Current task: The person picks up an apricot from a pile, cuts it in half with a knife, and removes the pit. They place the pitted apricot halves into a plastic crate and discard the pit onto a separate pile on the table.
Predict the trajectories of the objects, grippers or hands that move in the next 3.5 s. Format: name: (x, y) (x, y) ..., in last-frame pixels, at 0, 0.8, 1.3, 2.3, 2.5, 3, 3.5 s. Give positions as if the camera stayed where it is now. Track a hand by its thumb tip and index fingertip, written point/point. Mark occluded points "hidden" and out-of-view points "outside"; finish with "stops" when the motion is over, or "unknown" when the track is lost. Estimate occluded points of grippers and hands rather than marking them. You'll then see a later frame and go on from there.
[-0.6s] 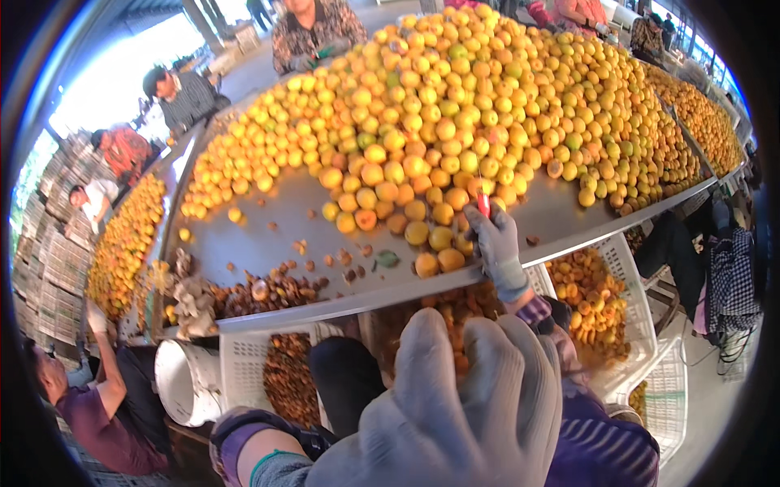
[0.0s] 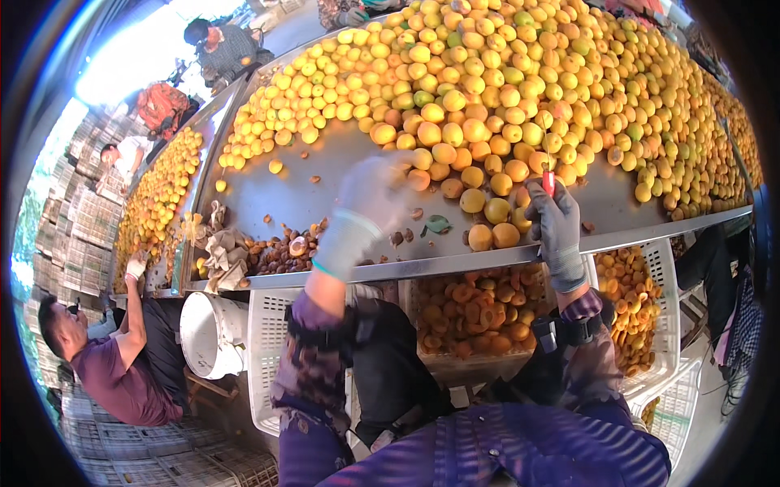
red-handled knife: (548, 179) (548, 187) (537, 185) (532, 180) (520, 180) (433, 184) (438, 195)
yellow apricot: hidden (389, 143) (392, 167) (391, 165) (388, 166) (402, 176) (410, 178)
left hand: (421, 188)/(420, 165) (380, 126)/(378, 127) (390, 135)/(396, 140) (387, 155)/(395, 152) (369, 158)/(381, 156) (370, 170)/(399, 160) (385, 171)/(407, 154)
right hand: (536, 185)/(532, 188) (533, 197)/(529, 192) (524, 196)/(520, 194) (526, 185)/(517, 190) (517, 188)/(503, 200) (441, 194)/(436, 216) (448, 205)/(432, 215)

